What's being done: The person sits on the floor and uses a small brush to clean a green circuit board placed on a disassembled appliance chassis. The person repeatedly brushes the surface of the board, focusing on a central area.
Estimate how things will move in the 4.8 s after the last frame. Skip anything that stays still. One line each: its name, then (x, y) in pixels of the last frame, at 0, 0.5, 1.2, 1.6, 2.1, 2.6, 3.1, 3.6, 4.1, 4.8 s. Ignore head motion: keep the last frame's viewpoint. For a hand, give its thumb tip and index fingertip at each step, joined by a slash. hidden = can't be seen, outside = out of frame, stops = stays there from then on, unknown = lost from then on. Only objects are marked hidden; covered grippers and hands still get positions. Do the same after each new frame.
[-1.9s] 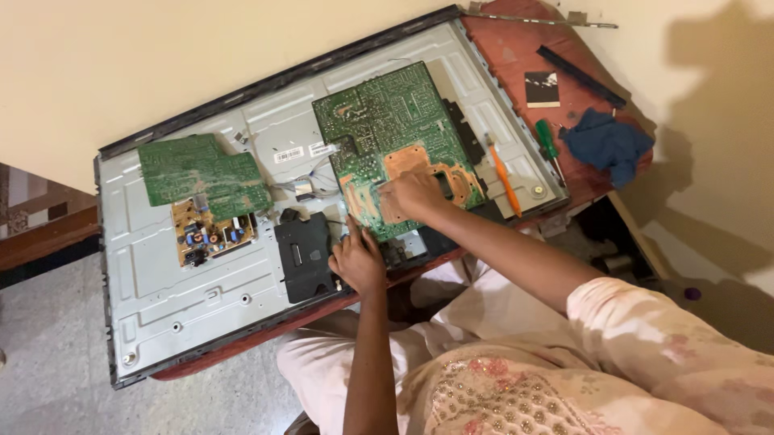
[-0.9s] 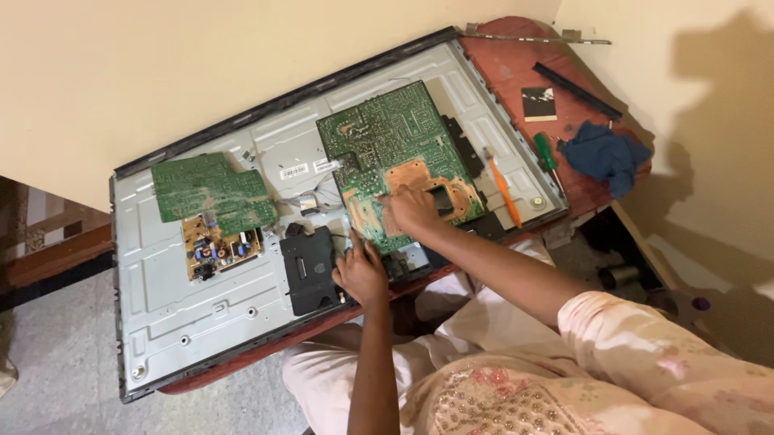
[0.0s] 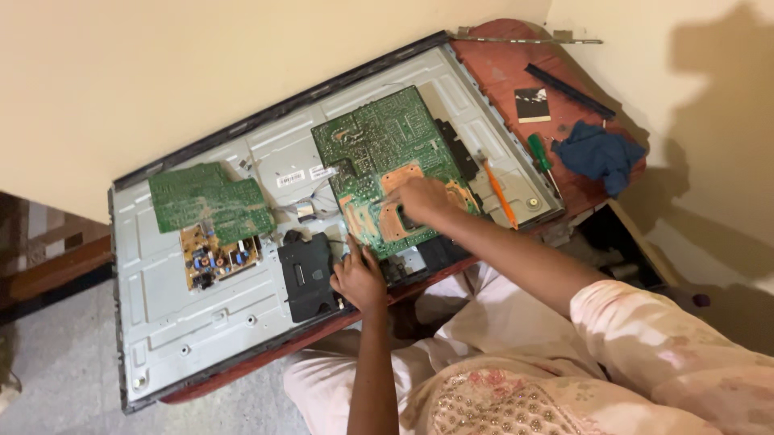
small dark-handled metal scraping tool: (388, 199) (392, 197) (375, 202) (423, 183) (400, 192) (395, 194) (387, 185) (388, 186) hidden hidden
right hand: (403, 201)/(389, 203) (405, 201)/(392, 205) (386, 206)/(370, 204) (421, 191)/(421, 183) (415, 207)/(402, 188) (417, 211)/(395, 193) (398, 190)/(393, 189) (396, 192)/(395, 190) (398, 187)/(396, 185) (416, 193)/(395, 193)

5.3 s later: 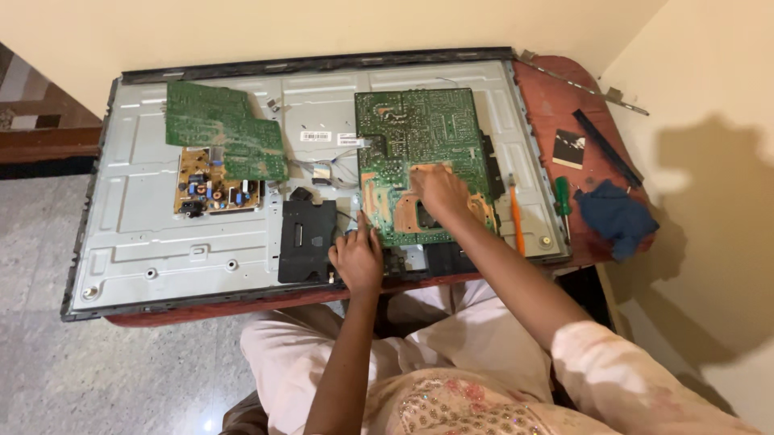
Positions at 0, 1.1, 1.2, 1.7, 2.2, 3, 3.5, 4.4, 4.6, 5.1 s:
orange toothbrush: (515, 215) (515, 215) (515, 215) (515, 215) (515, 215) (516, 183) (441, 184) (397, 227) (472, 186) (414, 204)
small dark-handled metal scraping tool: (414, 174) (405, 188) (410, 192) (418, 199) (421, 251) (367, 258) (358, 260) (360, 255) stops
left hand: (372, 230)/(358, 213) (371, 232)/(357, 214) (372, 231)/(358, 214) (375, 231)/(359, 211) (410, 249)/(415, 239) (360, 249)/(368, 241) (354, 251)/(361, 246) stops
right hand: (413, 182)/(424, 181) (426, 193)/(413, 188) (431, 204)/(413, 195) (425, 210)/(410, 179) (429, 265)/(422, 243) (520, 212)/(520, 187) (453, 208)/(440, 186) (416, 251)/(394, 228) (479, 213)/(479, 183) (437, 234)/(414, 207)

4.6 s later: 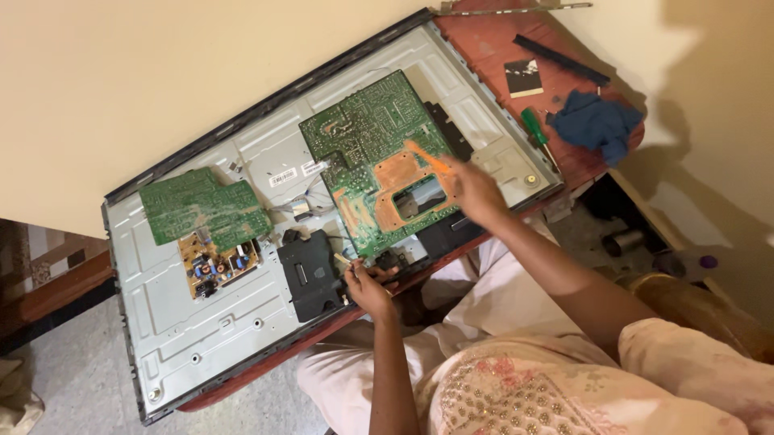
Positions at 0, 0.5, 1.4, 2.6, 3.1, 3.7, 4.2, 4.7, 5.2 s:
orange toothbrush: (438, 164) (388, 205) (376, 260) (412, 205) (494, 163) stops
small dark-handled metal scraping tool: (359, 268) (361, 265) (355, 265) (358, 265) (360, 265) (379, 260) (352, 251) (389, 240) (394, 195)
left hand: (357, 262)/(363, 260) (355, 261)/(363, 258) (351, 260)/(360, 259) (355, 261)/(359, 253) (355, 261)/(362, 252) (371, 249)/(374, 236) (353, 253)/(362, 247) (388, 241)/(384, 226) (365, 242)/(345, 233)
right hand: (459, 185)/(446, 156) (425, 223)/(392, 206) (409, 267)/(373, 254) (435, 215)/(411, 200) (505, 180)/(502, 155) (443, 204)/(438, 175) (467, 192)/(464, 165) (401, 250)/(376, 223) (405, 197)/(383, 192)

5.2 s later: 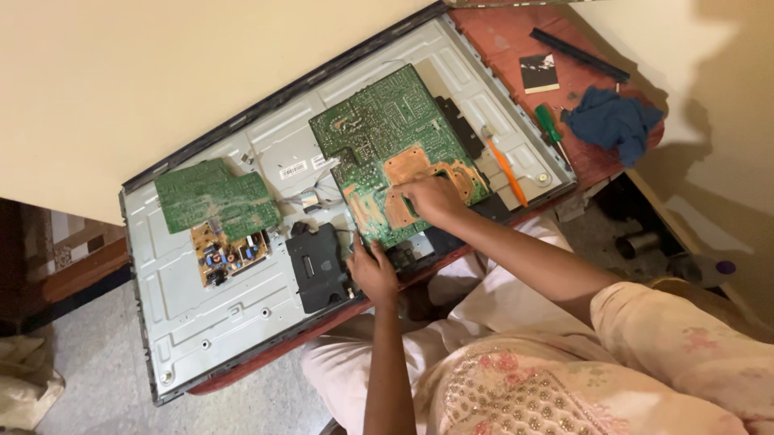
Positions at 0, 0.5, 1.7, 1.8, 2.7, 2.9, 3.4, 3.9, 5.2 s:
small dark-handled metal scraping tool: (403, 193) (388, 187) hidden hidden (389, 189) (398, 191) (390, 191) (383, 192) hidden
right hand: (415, 195)/(392, 191) (402, 188)/(391, 189) (390, 172)/(391, 174) (398, 185)/(403, 184) (401, 185)/(388, 181) (413, 194)/(395, 193) (406, 192)/(395, 192) (398, 198)/(392, 192) (400, 192)/(393, 192)

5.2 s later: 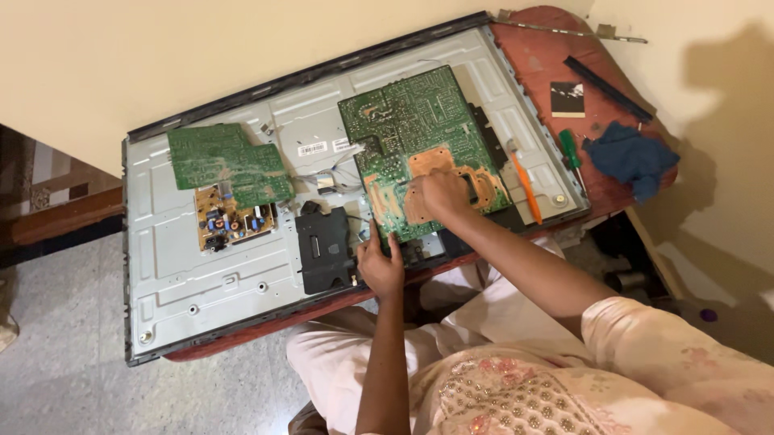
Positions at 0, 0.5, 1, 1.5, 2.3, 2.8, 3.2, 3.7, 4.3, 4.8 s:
small dark-handled metal scraping tool: hidden hidden (417, 187) (430, 188) (419, 183) (423, 176) (417, 177) (429, 172) (447, 163) (429, 182)
right hand: (419, 186)/(411, 185) (425, 184)/(411, 180) (431, 189)/(413, 187) (437, 180)/(420, 173) (403, 185)/(403, 180) (407, 184)/(408, 180) (404, 186)/(404, 182) (410, 180)/(411, 173) (429, 160)/(420, 159) (412, 185)/(412, 181)

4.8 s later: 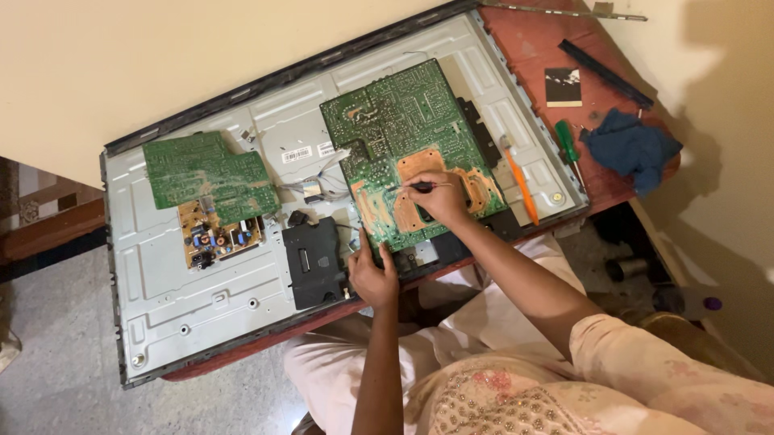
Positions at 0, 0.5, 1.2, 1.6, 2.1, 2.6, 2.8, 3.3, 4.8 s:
orange toothbrush: (520, 181) (520, 181) (520, 181) (520, 181) (520, 181) (520, 181) (520, 181) (517, 175) (365, 236)
small dark-handled metal scraping tool: (422, 186) (408, 184) (417, 178) (402, 187) (391, 192) (386, 191) (457, 160) (519, 184) (363, 232)
right hand: (405, 190)/(404, 185) (393, 189)/(393, 187) (404, 184)/(404, 180) (391, 193)/(390, 189) (385, 194)/(383, 191) (381, 193)/(381, 192) (447, 156)/(443, 159) (518, 192)/(523, 170) (378, 240)/(366, 230)

